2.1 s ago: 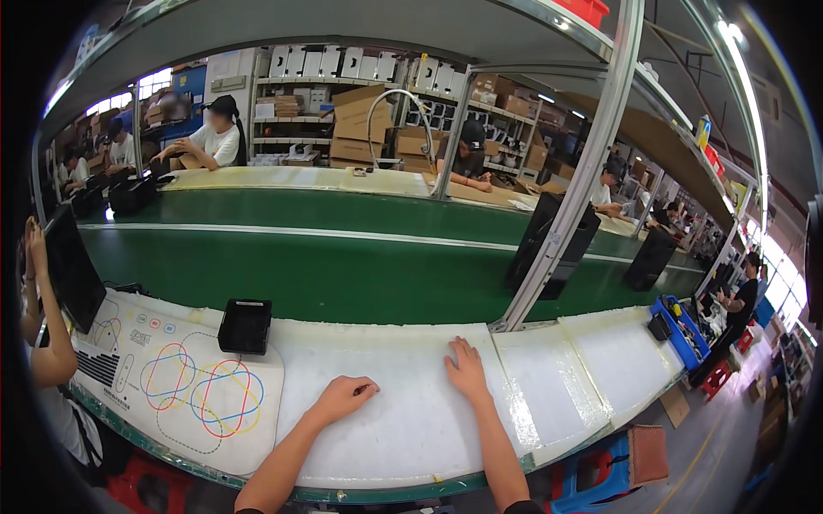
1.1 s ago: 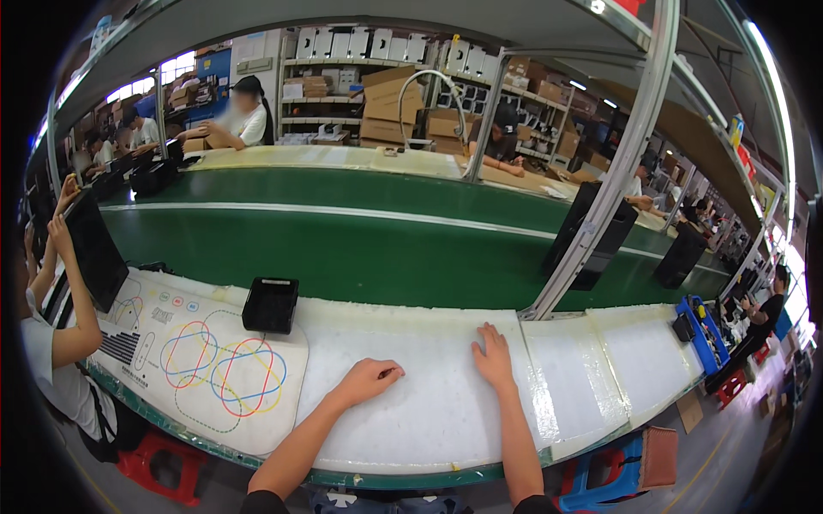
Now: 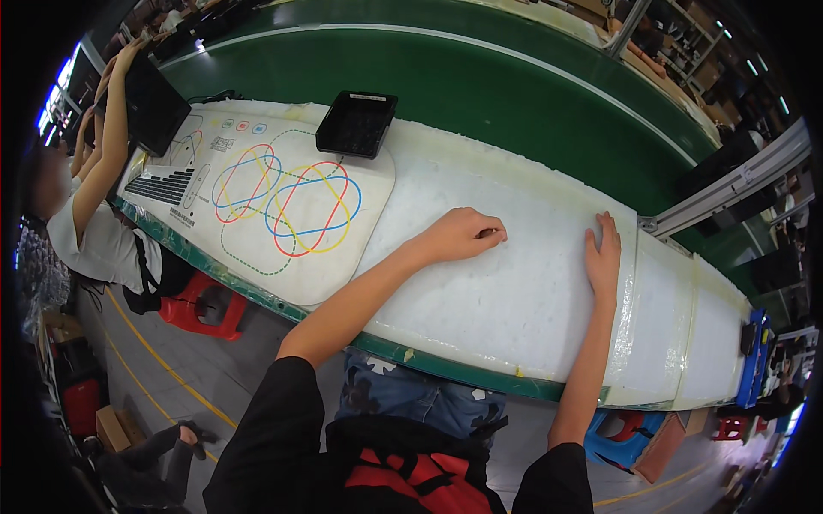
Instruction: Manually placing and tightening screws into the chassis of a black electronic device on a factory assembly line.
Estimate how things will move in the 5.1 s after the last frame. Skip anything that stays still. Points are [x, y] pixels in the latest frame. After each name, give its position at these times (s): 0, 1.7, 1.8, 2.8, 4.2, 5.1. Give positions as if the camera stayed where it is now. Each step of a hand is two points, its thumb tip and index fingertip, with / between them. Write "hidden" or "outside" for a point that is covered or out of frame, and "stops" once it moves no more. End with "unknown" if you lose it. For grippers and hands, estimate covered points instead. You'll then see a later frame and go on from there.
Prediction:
black electronic device with vents: [152, 105] [152, 105] [152, 105] [206, 135] [475, 213] [470, 215]
left hand: [500, 237]/[500, 237] [273, 171]/[297, 165] [229, 151]/[259, 142] [84, 132]/[107, 99] [339, 214]/[343, 195] [341, 128]/[347, 116]
right hand: [593, 233]/[599, 217] [592, 230]/[599, 214] [592, 229]/[599, 213] [591, 232]/[600, 216] [669, 218]/[654, 229] [598, 299]/[607, 271]

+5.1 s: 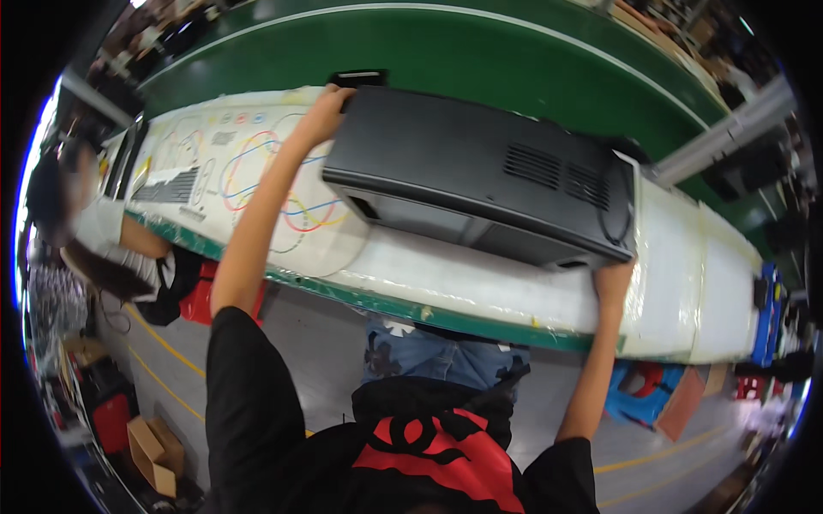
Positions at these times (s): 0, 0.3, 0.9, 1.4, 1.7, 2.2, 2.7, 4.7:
small black screw: hidden hidden hidden hidden hidden hidden [442, 275] [629, 248]
left hand: [346, 105]/[349, 93] [375, 104]/[376, 98] [360, 89]/[363, 80] [346, 88]/[346, 83] [332, 85]/[334, 82] [328, 67]/[332, 71] [422, 266]/[444, 263] [487, 305]/[497, 302]
right hand: [609, 253]/[617, 225] [614, 245]/[620, 236] [614, 242]/[618, 233] [614, 245]/[619, 232] [613, 244]/[621, 230] [616, 244]/[621, 232] [487, 307]/[493, 297] [640, 254]/[649, 261]

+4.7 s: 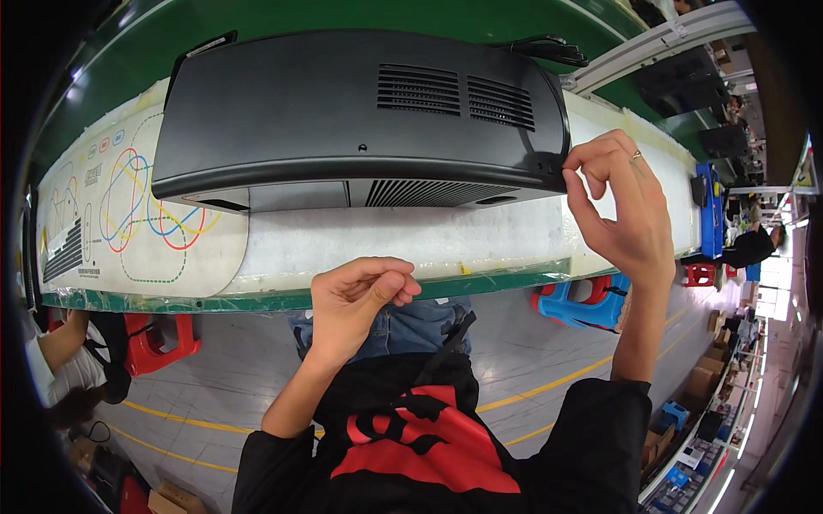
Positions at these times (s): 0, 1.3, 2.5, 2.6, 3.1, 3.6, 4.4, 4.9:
small black screw: hidden [439, 262] hidden hidden [398, 297] [391, 291] hidden hidden
left hand: [398, 277]/[409, 269] [417, 245]/[447, 270] [393, 253]/[422, 252] [393, 257]/[423, 245] [384, 307]/[401, 294] [388, 287]/[404, 288] [321, 277]/[336, 291] [161, 207]/[173, 166]
right hand: [578, 175]/[595, 184] [483, 279]/[519, 302] [549, 191]/[565, 212] [546, 188]/[566, 212] [482, 292]/[504, 312] [421, 275]/[454, 294] [410, 118]/[361, 77] [423, 98]/[431, 64]

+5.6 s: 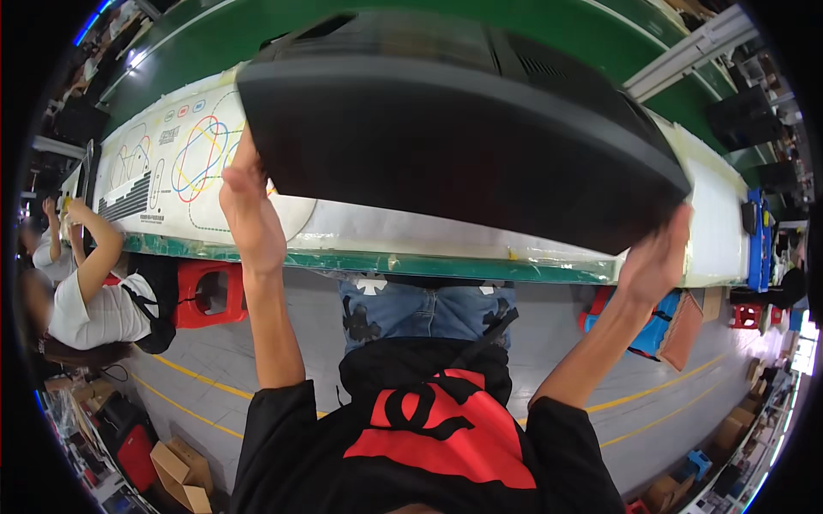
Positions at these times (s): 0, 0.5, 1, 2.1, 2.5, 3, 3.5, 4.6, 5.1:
black electronic device with vents: [457, 135] [466, 133] [463, 139] [468, 127] [468, 127] [468, 127] [468, 127] [475, 136] [469, 145]
small black screw: hidden hidden hidden hidden [434, 221] [463, 228] [644, 134] hidden hidden
left hand: [226, 165]/[263, 110] [298, 152]/[310, 120] [299, 69]/[291, 60] [281, 99]/[303, 83] [422, 231]/[424, 198] [455, 231]/[445, 204] [469, 266]/[465, 245] [463, 240]/[465, 232] [454, 235]/[469, 228]
right hand: [680, 208]/[659, 177] [641, 190]/[628, 177] [599, 216]/[603, 207] [665, 277]/[660, 260] [447, 225]/[467, 200] [468, 234]/[498, 223] [644, 145]/[667, 152] [641, 119]/[633, 110] [644, 129]/[625, 111]

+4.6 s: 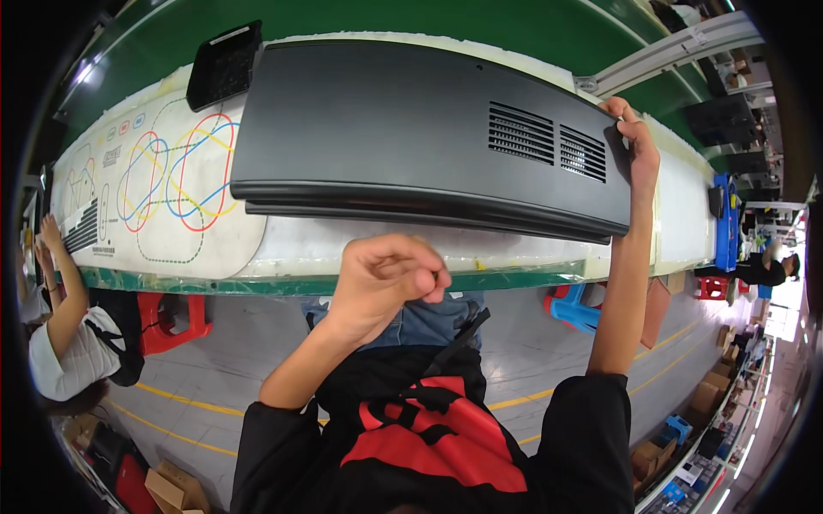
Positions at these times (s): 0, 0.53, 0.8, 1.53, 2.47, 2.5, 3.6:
small black screw: hidden hidden [439, 269] [451, 284] [480, 72] [480, 73] hidden
left hand: [432, 279]/[432, 264] [421, 277]/[437, 262] [425, 274]/[442, 265] [430, 271]/[457, 286] [410, 259]/[435, 285] [413, 263]/[438, 289] [317, 251]/[280, 192]
right hand: [622, 121]/[613, 111] [626, 133]/[605, 112] [623, 126]/[606, 106] [474, 293]/[484, 298] [509, 67]/[519, 58] [508, 67]/[517, 56] [617, 168]/[576, 108]

